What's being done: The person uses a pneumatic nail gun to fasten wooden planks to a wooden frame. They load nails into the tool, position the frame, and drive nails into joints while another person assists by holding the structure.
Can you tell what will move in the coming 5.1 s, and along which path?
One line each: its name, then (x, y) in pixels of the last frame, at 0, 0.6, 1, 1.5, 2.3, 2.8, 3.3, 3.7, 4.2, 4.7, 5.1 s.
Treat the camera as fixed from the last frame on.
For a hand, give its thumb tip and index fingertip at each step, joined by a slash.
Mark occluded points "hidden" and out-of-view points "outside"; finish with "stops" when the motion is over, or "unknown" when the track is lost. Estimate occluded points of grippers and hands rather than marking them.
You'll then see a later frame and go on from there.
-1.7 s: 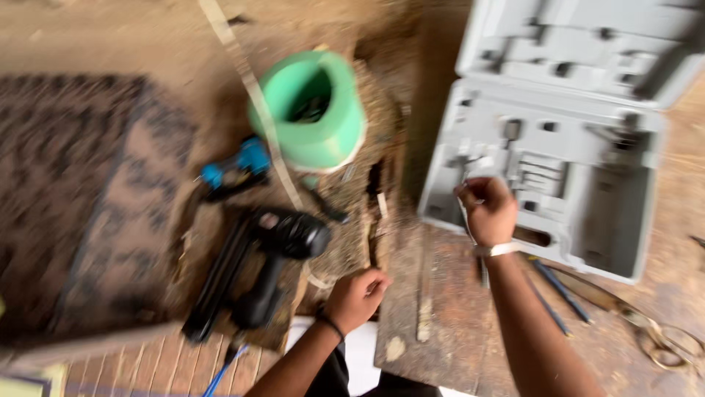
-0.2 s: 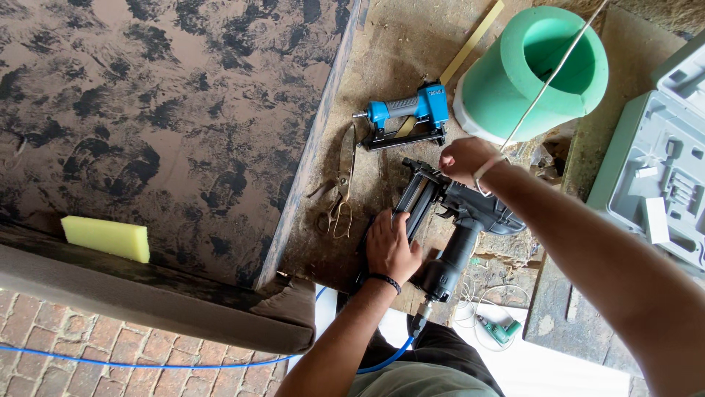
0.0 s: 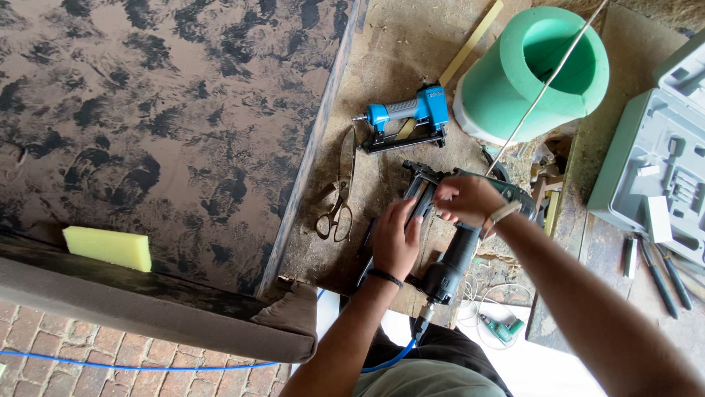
black pneumatic nail gun: (452, 229) (459, 213) (459, 213) (456, 226) (450, 225) (449, 221) (451, 218) (452, 218) (452, 216) (451, 217) (448, 221)
small metal hex key: (434, 206) (437, 216) (429, 216) (448, 172) (446, 175) (445, 181) (444, 188) (445, 174) (449, 170) (441, 177) (434, 182)
left hand: (421, 218)/(414, 203) (425, 232)/(433, 216) (416, 219)/(426, 210) (418, 222)/(410, 196) (420, 228)/(414, 199) stops
right hand: (439, 202)/(438, 201) (440, 217)/(436, 216) (436, 218)/(432, 218) (449, 172)/(455, 171) (449, 177)/(454, 180) (446, 175)/(451, 179) (446, 171)/(446, 175) (449, 173)/(449, 174) (450, 172)/(451, 175) (447, 167)/(448, 167) (445, 185)/(449, 189)

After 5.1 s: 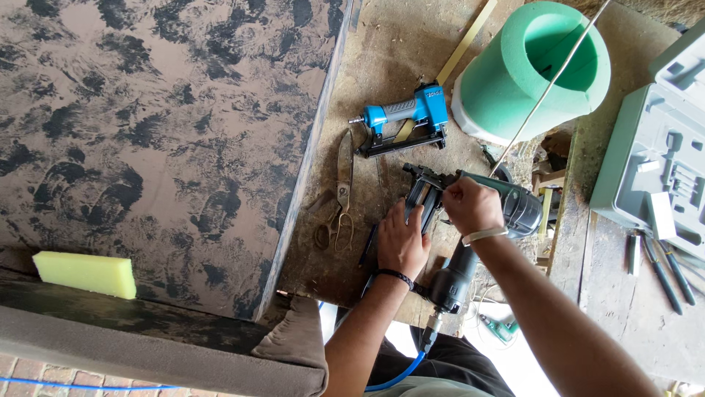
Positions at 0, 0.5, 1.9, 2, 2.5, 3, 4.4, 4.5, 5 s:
black pneumatic nail gun: (454, 226) (451, 224) (449, 230) (448, 229) (452, 229) (447, 220) (548, 184) (570, 190) (549, 243)
small metal hex key: (436, 185) hidden (436, 182) (437, 180) (428, 196) (427, 198) hidden hidden hidden
blue air hose: (399, 377) (399, 377) (399, 377) (399, 377) (399, 377) (399, 377) (435, 340) (434, 336) (393, 319)
left hand: (425, 233)/(417, 205) (424, 235)/(418, 205) (423, 233)/(416, 205) (423, 233)/(416, 204) (421, 234)/(415, 205) (414, 234)/(399, 193) (459, 226)/(446, 189) (454, 233)/(441, 197) (437, 263)/(437, 251)
right hand: (448, 188)/(452, 192) (446, 195)/(449, 201) (440, 181)/(439, 182) (441, 180)/(440, 182) (441, 190)/(439, 189) (484, 199)/(488, 194) (527, 210)/(537, 197) (544, 210)/(553, 200) (544, 246)/(541, 248)

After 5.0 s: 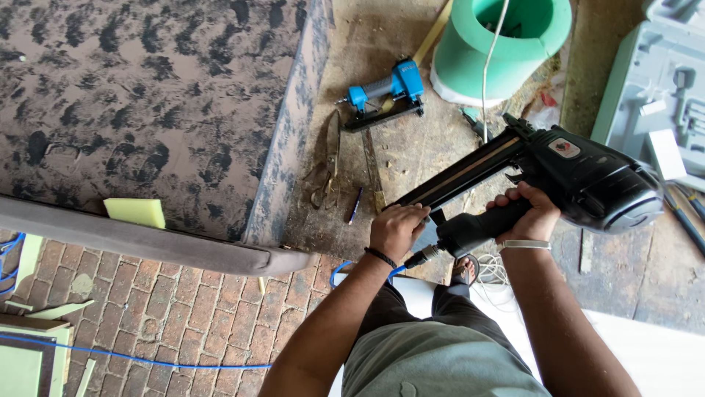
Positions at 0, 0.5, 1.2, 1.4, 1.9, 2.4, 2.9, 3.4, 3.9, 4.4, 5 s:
black pneumatic nail gun: (529, 182) (545, 208) (595, 216) (589, 214) (513, 197) (485, 209) (482, 217) (478, 227) (450, 253) (361, 323) outside
silver strip of nails: (425, 236) (425, 236) (448, 231) (435, 216) (479, 210) (445, 221) (433, 233) (432, 259) (419, 312) (268, 395) outside
small metal hex key: hidden (371, 161) (360, 148) stops
blue air hose: (394, 272) (380, 300) (412, 328) (407, 331) (370, 357) (352, 357) (345, 362) (338, 368) outside outside outside
left hand: (427, 215)/(426, 204) (386, 181)/(374, 168) (416, 239)/(423, 211) (418, 235)/(406, 208) (446, 221)/(448, 194) (438, 235)/(428, 205) (448, 242)/(411, 195) (378, 304)/(380, 299) (382, 314)/(385, 318) (304, 373)/(307, 379) outside
right hand: (523, 185)/(522, 188) (540, 211)/(537, 213) (596, 221)/(593, 221) (588, 218)/(583, 219) (500, 205)/(499, 209) (472, 210)/(469, 212) (465, 224)/(463, 226) (490, 238)/(483, 234) (467, 273)/(458, 270) (380, 344)/(369, 334) outside

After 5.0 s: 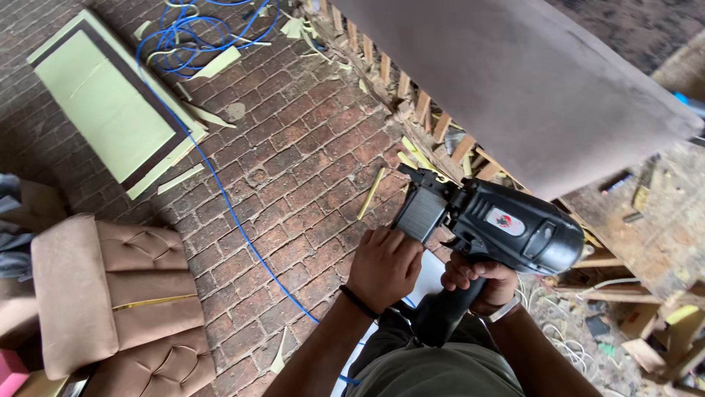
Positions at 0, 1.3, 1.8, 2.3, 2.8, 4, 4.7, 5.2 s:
black pneumatic nail gun: (474, 240) (477, 192) (483, 194) (483, 191) (494, 184) (489, 192) (515, 190) (511, 192)
silver strip of nails: (421, 215) (424, 184) (434, 184) (440, 175) (446, 169) (443, 173) (463, 170) (463, 169)
blue air hose: (344, 378) (345, 267) (351, 261) (351, 258) (354, 267) (352, 287) (359, 285) (351, 290)
left hand: (421, 257)/(414, 255) (439, 219)/(435, 220) (443, 228)/(438, 232) (417, 251)/(414, 257) (456, 208)/(456, 205) (444, 215)/(434, 192) (463, 218)/(460, 197) (461, 219)/(454, 185)
right hand: (483, 269)/(465, 258) (484, 218)/(467, 215) (491, 220)/(474, 215) (495, 213)/(478, 205) (500, 209)/(493, 215) (500, 211)/(489, 208) (519, 213)/(508, 210) (516, 212)/(514, 216)

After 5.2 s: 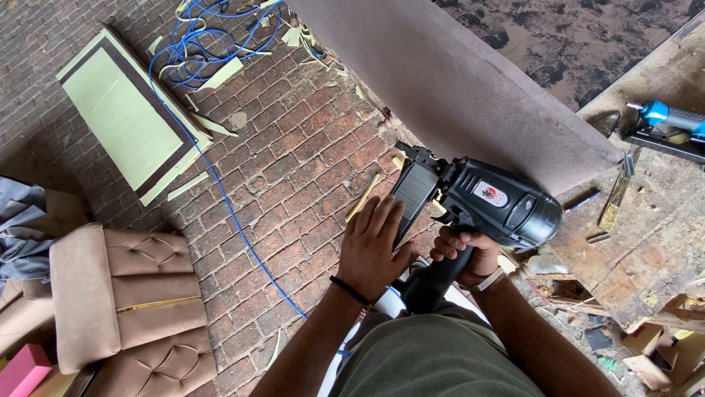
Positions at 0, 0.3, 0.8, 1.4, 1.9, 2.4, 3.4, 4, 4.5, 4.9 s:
black pneumatic nail gun: (457, 215) (454, 213) (453, 228) outside outside outside outside outside outside (623, 272)
silver strip of nails: (414, 190) (413, 190) (417, 202) (677, 332) outside outside outside outside outside (542, 256)
blue air hose: (297, 311) (301, 312) (328, 345) outside outside outside outside (532, 315) (428, 266) (348, 256)
left hand: (406, 243)/(398, 209) (407, 242)/(398, 207) (406, 189)/(405, 182) (499, 326)/(500, 309) (577, 316)/(571, 307) (568, 294)/(564, 289) (578, 305)/(571, 299) (534, 297)/(527, 288) (452, 321)/(439, 305) (360, 280)/(343, 261)
right hand: (465, 235)/(464, 239) (465, 236)/(463, 239) (474, 255)/(461, 249) outside outside outside outside outside outside (663, 324)/(604, 276)

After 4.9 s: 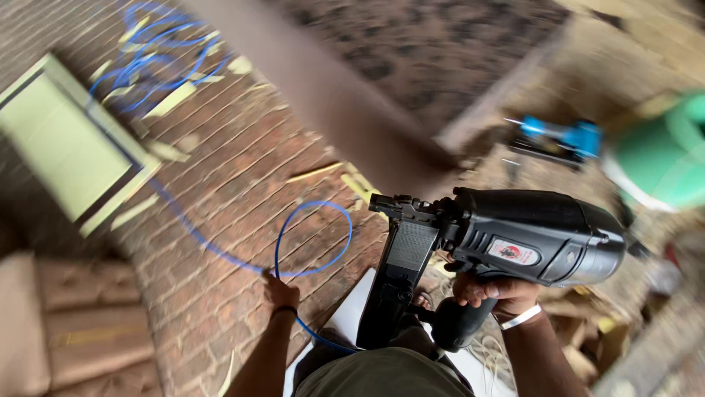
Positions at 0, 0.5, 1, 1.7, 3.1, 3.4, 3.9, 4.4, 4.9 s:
black pneumatic nail gun: (468, 254) (217, 213) (91, 145) outside outside outside outside outside outside
silver strip of nails: (411, 246) (172, 214) (58, 151) outside outside outside outside outside outside
blue air hose: (278, 265) (19, 360) outside outside outside outside outside outside outside
left hand: (289, 287)/(274, 270) (42, 364)/(39, 358) outside outside outside outside outside outside outside
right hand: (493, 293)/(459, 259) (220, 232)/(211, 214) (89, 153)/(91, 153) outside outside outside outside outside outside

